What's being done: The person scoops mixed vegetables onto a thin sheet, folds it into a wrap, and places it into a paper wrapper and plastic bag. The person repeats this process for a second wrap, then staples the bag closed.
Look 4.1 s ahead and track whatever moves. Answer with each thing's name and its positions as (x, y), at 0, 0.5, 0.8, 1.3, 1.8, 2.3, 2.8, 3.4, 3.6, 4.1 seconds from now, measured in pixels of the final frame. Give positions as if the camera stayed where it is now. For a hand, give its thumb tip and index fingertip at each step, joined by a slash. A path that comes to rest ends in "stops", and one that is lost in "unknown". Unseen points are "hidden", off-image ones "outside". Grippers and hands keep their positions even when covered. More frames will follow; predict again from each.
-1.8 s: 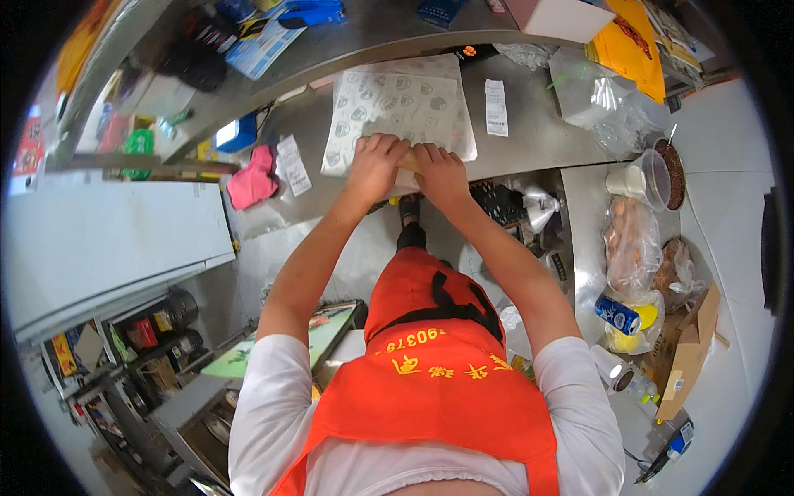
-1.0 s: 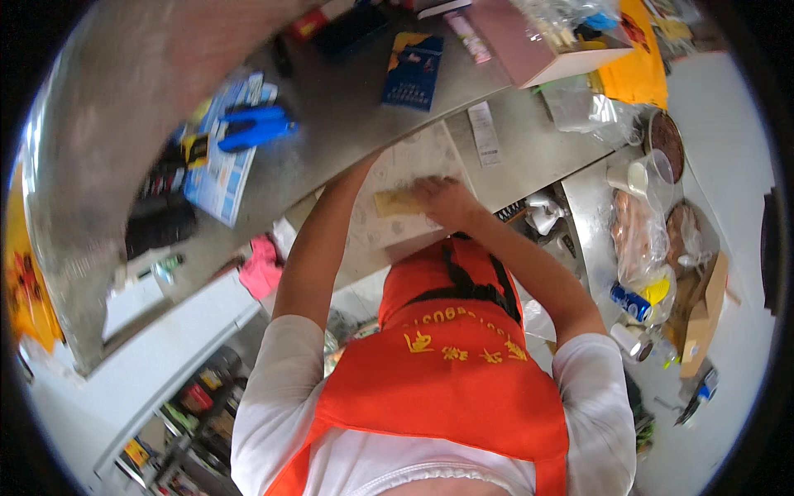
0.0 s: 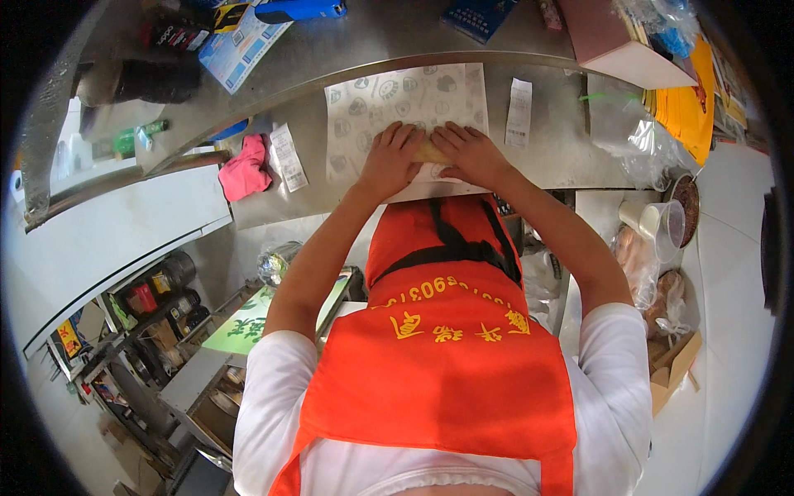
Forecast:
printed white paper wrapper: (407, 122) (407, 122) (407, 122) (410, 130) (401, 134) (398, 146) (424, 121) (427, 126) (438, 126) (434, 131)
left hand: (417, 163)/(422, 130) (423, 171)/(423, 133) (421, 174)/(423, 142) (409, 141)/(409, 131) (406, 131)/(409, 115) (369, 140)/(369, 140) (427, 153)/(422, 125) (416, 137)/(415, 120) (424, 133)/(428, 109) (424, 116)/(427, 89)
right hand: (444, 173)/(435, 137) (448, 177)/(432, 137) (448, 169)/(433, 136) (435, 144)/(436, 131) (426, 140)/(420, 109) (427, 144)/(426, 123) (431, 154)/(429, 117) (431, 145)/(430, 112) (439, 138)/(433, 109) (445, 123)/(436, 88)

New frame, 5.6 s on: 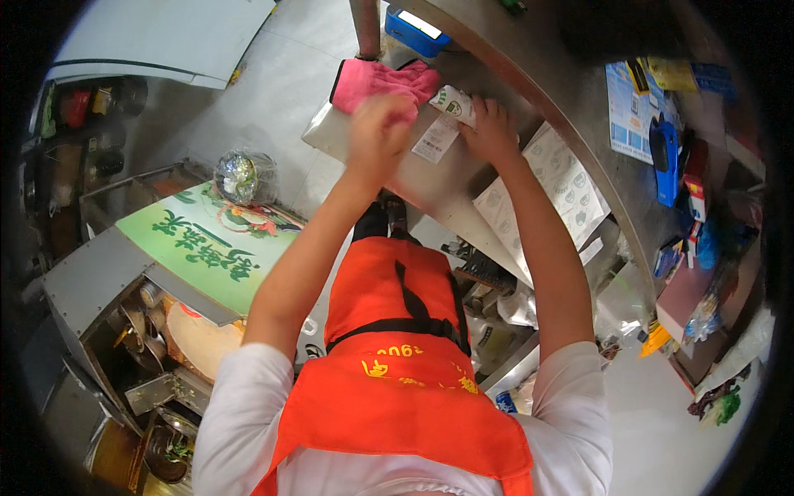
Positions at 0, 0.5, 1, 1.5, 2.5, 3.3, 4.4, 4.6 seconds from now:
printed white paper wrapper: (455, 104) (444, 99) (467, 141) stops
thin round flatbread sheet: (202, 337) (202, 337) (202, 337) (224, 320) (216, 312) (231, 329) stops
steel bowl of mixed vegetables: hidden hidden (118, 339) (118, 339) (129, 331) (169, 406) (157, 369) (155, 358)
yellow-handled metal spoon: hidden hidden (119, 352) (119, 352) hidden (188, 372) (179, 336) (182, 337)
left hand: (402, 127)/(408, 110) (300, 327)/(301, 317) (245, 345)/(236, 338) (192, 315)/(195, 317) (219, 320)/(218, 314) (193, 372)/(180, 368) (193, 340)/(181, 329) (198, 342)/(186, 329)
right hand: (461, 127)/(475, 92) (461, 117)/(467, 79) (303, 303)/(288, 301) (211, 282)/(205, 271) (150, 270)/(158, 268) (204, 330)/(198, 319) (193, 305)/(185, 300) (195, 298)/(190, 293)

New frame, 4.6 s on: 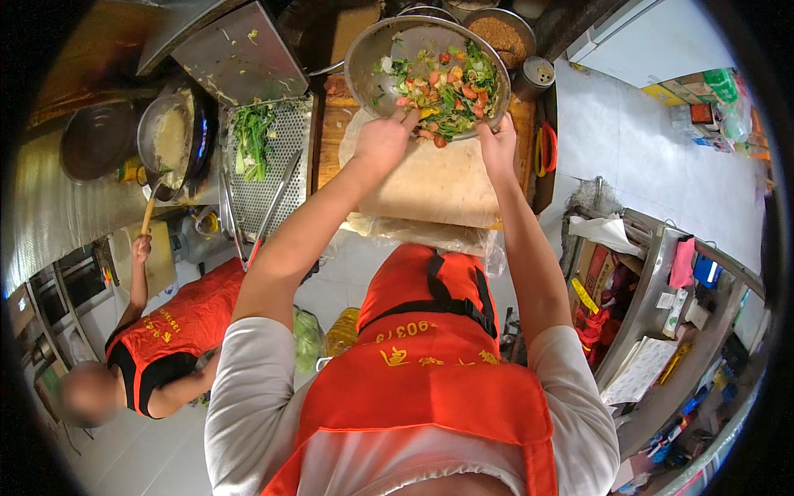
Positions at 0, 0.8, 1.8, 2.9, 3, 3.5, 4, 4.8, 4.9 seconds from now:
steel bowl of mixed vegetables: (427, 78) (420, 79) (416, 80) (420, 78) (416, 77) (412, 74) (401, 79) (408, 76) (409, 77)
yellow-handled metal spoon: (426, 114) (426, 121) (409, 101) (429, 137) (418, 141) (412, 124) (396, 107) (413, 117) (415, 128)
left hand: (400, 136)/(414, 112) (402, 139)/(411, 122) (389, 128)/(394, 108) (408, 158)/(419, 137) (395, 162)/(406, 140) (393, 147)/(403, 123) (379, 125)/(386, 106) (390, 141)/(399, 116) (396, 155)/(406, 131)

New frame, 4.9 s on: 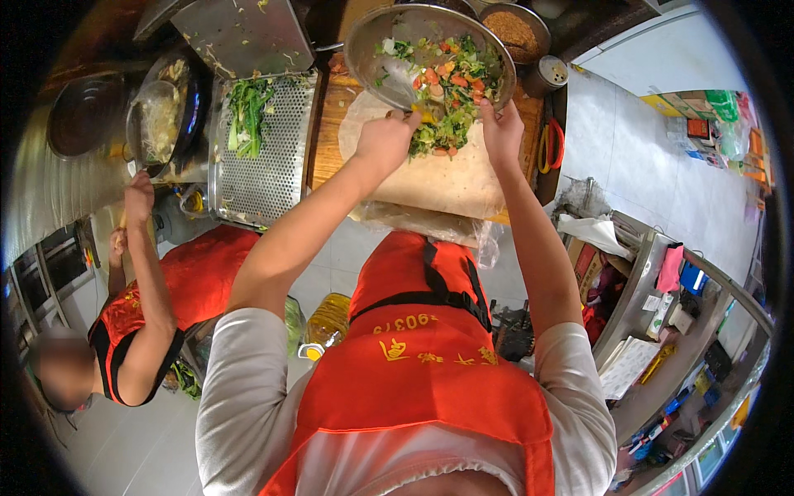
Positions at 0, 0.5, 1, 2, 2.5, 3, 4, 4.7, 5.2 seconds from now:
steel bowl of mixed vegetables: (429, 61) (433, 59) (438, 57) (486, 33) (447, 49) (422, 60) stops
yellow-handled metal spoon: (423, 113) (428, 129) (425, 124) (380, 119) (443, 93) (420, 97) (424, 108) (423, 94) (415, 92)
left hand: (400, 139)/(411, 116) (402, 150)/(420, 130) (404, 144)/(412, 123) (379, 136)/(377, 122) (426, 107)/(431, 94) (402, 113)/(409, 97) (394, 114)/(396, 113) (393, 109)/(397, 102) (388, 105)/(398, 98)
right hand: (482, 101)/(484, 97) (483, 99)/(487, 91) (490, 100)/(492, 96) (527, 89)/(527, 84) (497, 96)/(497, 92) (480, 96)/(485, 97) stops

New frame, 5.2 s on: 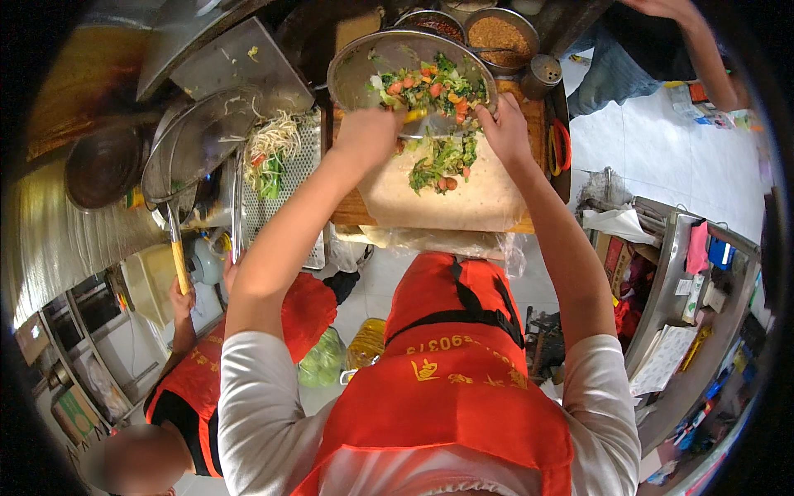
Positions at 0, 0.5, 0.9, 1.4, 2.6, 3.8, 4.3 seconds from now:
steel bowl of mixed vegetables: (412, 84) (409, 74) (417, 57) (435, 38) (445, 12) (438, 9) (444, 19)
yellow-handled metal spoon: (416, 115) (367, 148) (398, 146) (429, 156) (439, 117) (462, 52) outside
left hand: (391, 133)/(400, 123) (365, 182)/(360, 175) (411, 179)/(394, 157) (421, 170)/(419, 158) (427, 139)/(429, 124) (450, 65)/(450, 59) (370, 7)/(369, 2)
right hand: (479, 107)/(488, 105) (478, 102)/(483, 99) (487, 94)/(488, 93) (500, 84)/(498, 78) (492, 31)/(493, 36) stops

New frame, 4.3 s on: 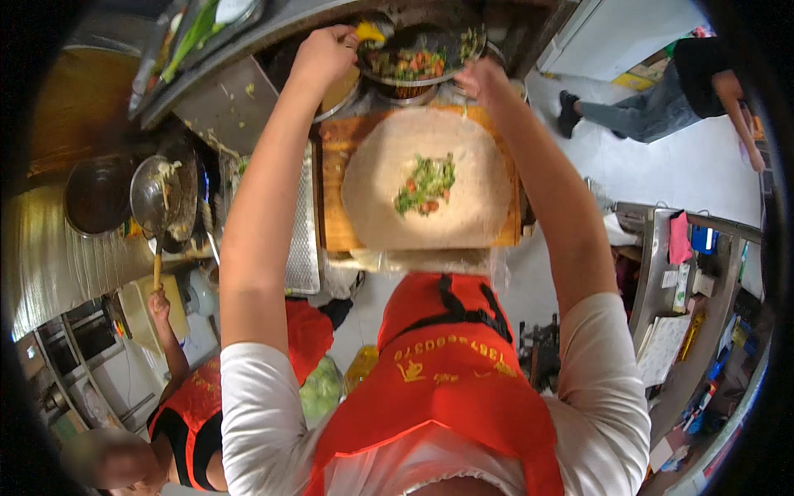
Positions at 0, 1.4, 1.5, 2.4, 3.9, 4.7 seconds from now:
yellow-handled metal spoon: (368, 32) (422, 188) (424, 192) (342, 109) (403, 133) (412, 39)
left hand: (356, 46)/(355, 41) (393, 187)/(407, 186) (397, 192)/(412, 186) (325, 121)/(324, 110) (396, 144)/(393, 137) (321, 159)/(307, 152)
right hand: (465, 63)/(462, 65) (468, 269)/(461, 243) (469, 268)/(462, 242) (471, 275)/(464, 249) (477, 272)/(467, 244) (474, 232)/(471, 225)

